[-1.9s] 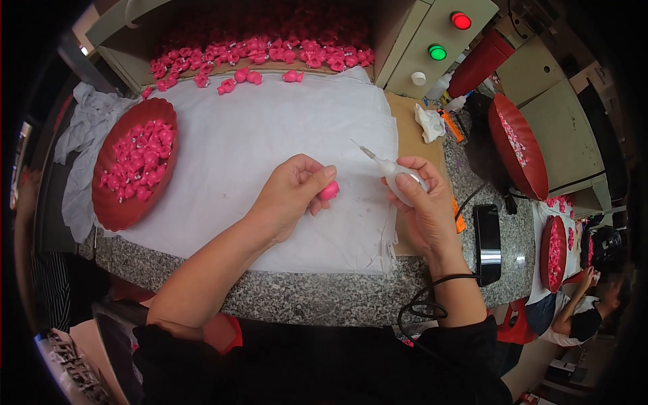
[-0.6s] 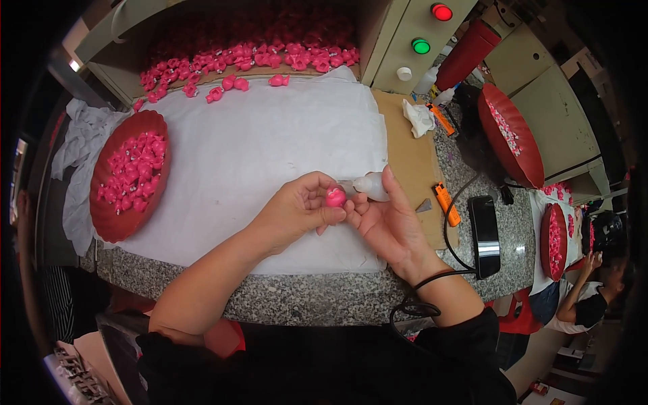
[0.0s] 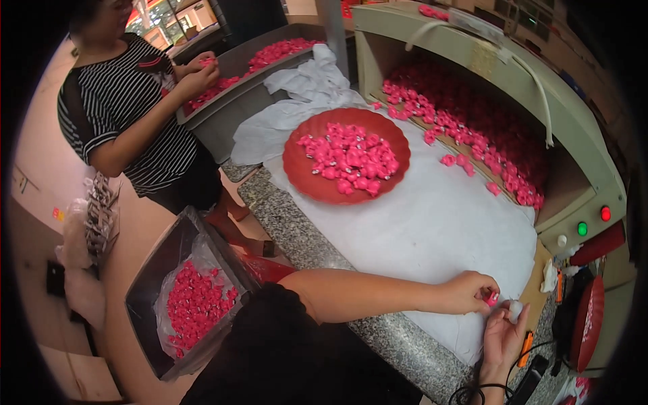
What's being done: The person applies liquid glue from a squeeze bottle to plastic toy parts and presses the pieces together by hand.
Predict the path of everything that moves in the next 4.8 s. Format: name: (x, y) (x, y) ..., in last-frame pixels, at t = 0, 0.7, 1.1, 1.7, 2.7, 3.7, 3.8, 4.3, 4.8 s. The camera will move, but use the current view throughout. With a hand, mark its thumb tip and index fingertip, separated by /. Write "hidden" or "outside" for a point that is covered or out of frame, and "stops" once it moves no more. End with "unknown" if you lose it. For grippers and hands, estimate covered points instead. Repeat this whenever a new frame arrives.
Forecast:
small translucent glue squeeze bottle: (513, 310) (518, 305) (520, 302) (511, 299) (525, 318) (511, 322) (509, 324) (519, 318) (509, 326)
small pink plastic toy: (491, 300) (497, 308) (501, 305) (489, 300) (479, 288) (477, 292) (477, 293) (476, 296) (474, 299)
left hand: (487, 312)/(498, 298) (501, 302)/(504, 303) (509, 300)/(504, 299) (494, 293)/(500, 293) (488, 277)/(487, 289) (489, 286)/(484, 295) (489, 287)/(484, 295) unknown
right hand: (530, 306)/(519, 303) (531, 300)/(518, 295) (536, 303)/(525, 304) (525, 297)/(515, 289) (531, 312)/(527, 310) (501, 317)/(514, 315) (500, 317)/(514, 316) (517, 309)/(519, 308) (499, 317)/(516, 317)

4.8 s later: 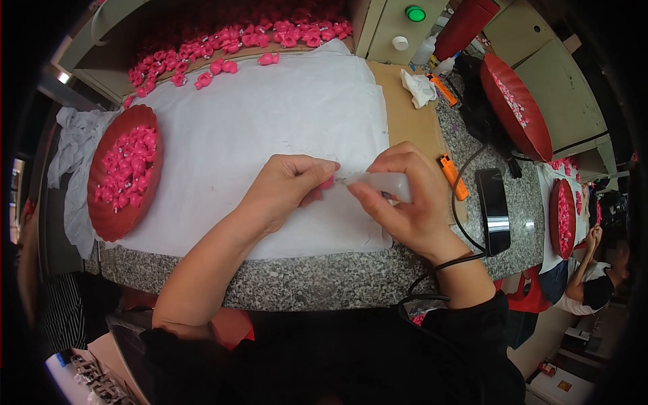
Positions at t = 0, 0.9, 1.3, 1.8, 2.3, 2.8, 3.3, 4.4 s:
small translucent glue squeeze bottle: (384, 186) (392, 155) (392, 174) (375, 189) stops
small pink plastic toy: (326, 182) (329, 164) (329, 163) (338, 177) (337, 179) (336, 176) (341, 175) (344, 178)
left hand: (333, 168)/(340, 174) (332, 174)/(337, 166) (333, 173)/(342, 157) (339, 189)/(342, 162) (335, 187)/(336, 170) (336, 193)/(333, 171) (336, 193)/(339, 158) (328, 197)/(340, 157)
right hand: (359, 187)/(382, 171) (393, 145)/(377, 138) (382, 146)/(372, 152) (355, 161)/(353, 179) (352, 169)/(349, 180) (353, 164)/(350, 177) (354, 164)/(353, 180) (356, 164)/(354, 182)

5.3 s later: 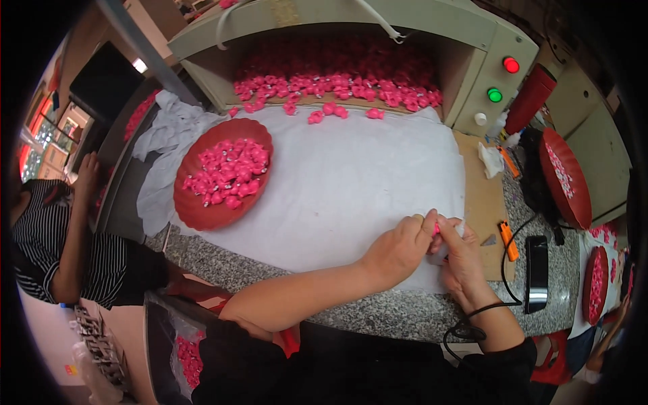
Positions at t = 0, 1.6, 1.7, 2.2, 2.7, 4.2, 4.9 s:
small translucent glue squeeze bottle: (447, 241) (455, 235) (455, 234) (457, 234) (449, 221) (434, 238) (442, 227)
small pink plastic toy: hidden hidden hidden (405, 80) (426, 211) (416, 228) (403, 212)
left hand: (418, 244)/(433, 212) (410, 80)/(412, 71) (414, 84)/(419, 73) (409, 85)/(402, 74) (426, 218)/(428, 204) (413, 216)/(413, 229) (405, 200)/(406, 212)
right hand: (440, 221)/(440, 231) (441, 221)/(438, 229) (442, 220)/(439, 227) (445, 218)/(442, 224) (440, 216)/(440, 197) (409, 242)/(423, 224) (444, 215)/(437, 209)

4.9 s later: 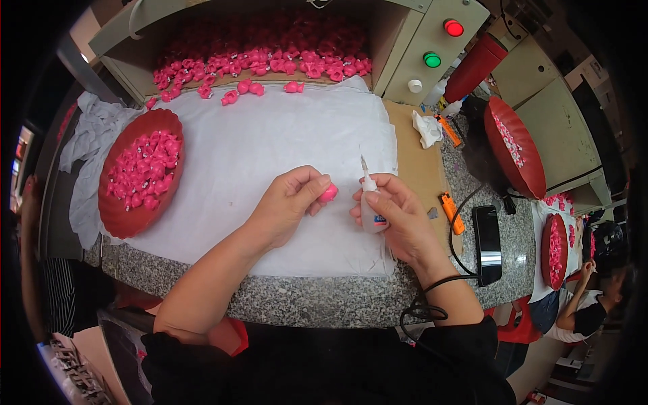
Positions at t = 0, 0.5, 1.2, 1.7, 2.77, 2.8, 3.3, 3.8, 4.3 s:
small translucent glue squeeze bottle: (373, 206) (386, 197) (407, 184) (398, 201) (398, 198) (399, 194) (397, 191) (392, 201) (395, 194)
right hand: (374, 193)/(366, 186) (394, 185)/(379, 174) (406, 182)/(402, 175) (382, 203)/(394, 190) (381, 195)/(392, 190) (384, 191)/(393, 189) (386, 183)/(392, 186) (373, 201)/(389, 193) (377, 192)/(390, 188)

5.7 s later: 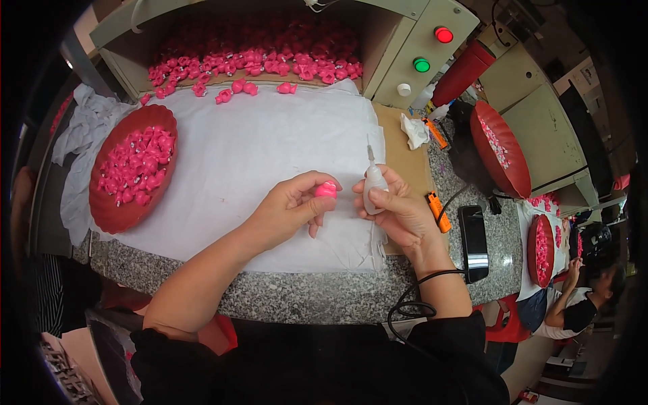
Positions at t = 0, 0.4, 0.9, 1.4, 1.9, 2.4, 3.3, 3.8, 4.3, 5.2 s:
small translucent glue squeeze bottle: (375, 189) (370, 209) (364, 211) (361, 212) (357, 215) (357, 215) (357, 215) (357, 216) (361, 214) (366, 212)
small pink plastic toy: (325, 191) (333, 204) (329, 207) (326, 208) (325, 211) (325, 211) (325, 212) (325, 212) (326, 208) (330, 200)
left hand: (334, 201)/(341, 193) (341, 213)/(347, 209) (334, 215)/(342, 213) (331, 214)/(338, 215) (335, 224)/(330, 218) (336, 225)/(335, 219) (328, 221)/(324, 218) (325, 222)/(326, 218) (330, 219)/(332, 203) (329, 214)/(341, 186)
right hand: (376, 183)/(367, 175) (352, 185)/(351, 203) (341, 197)/(340, 208) (337, 197)/(338, 210) (332, 199)/(333, 212) (332, 198)/(334, 212) (331, 200)/(333, 210) (332, 200)/(335, 210) (339, 196)/(336, 206) (343, 197)/(344, 204)

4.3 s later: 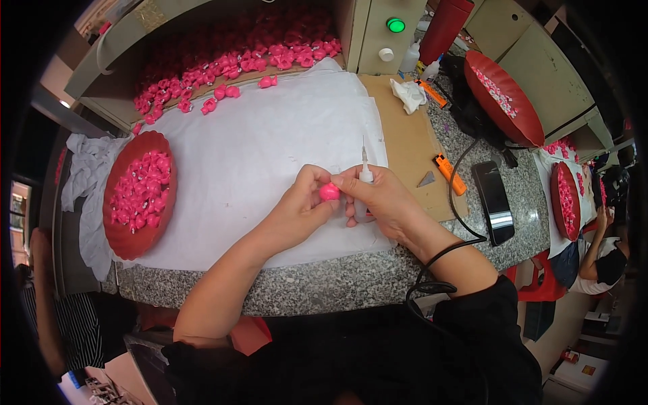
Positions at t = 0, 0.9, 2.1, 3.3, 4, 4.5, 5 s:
small translucent glue squeeze bottle: (364, 191) (369, 188) (366, 190) (366, 190) (374, 182) (381, 179) (384, 178)
small pink plastic toy: (328, 192) (331, 184) (330, 187) (329, 186) (281, 163) hidden hidden
left hand: (335, 203)/(334, 186) (333, 198)/(339, 167) (331, 200)/(339, 173) (332, 197)/(337, 173) (281, 177)/(278, 154) (246, 109)/(248, 102) (296, 20)/(288, 13)
right hand: (338, 177)/(338, 188) (342, 178)/(346, 185) (339, 177)/(343, 188) (339, 178)/(345, 188) (351, 168)/(353, 175) (356, 171)/(357, 173) (363, 171)/(362, 173)

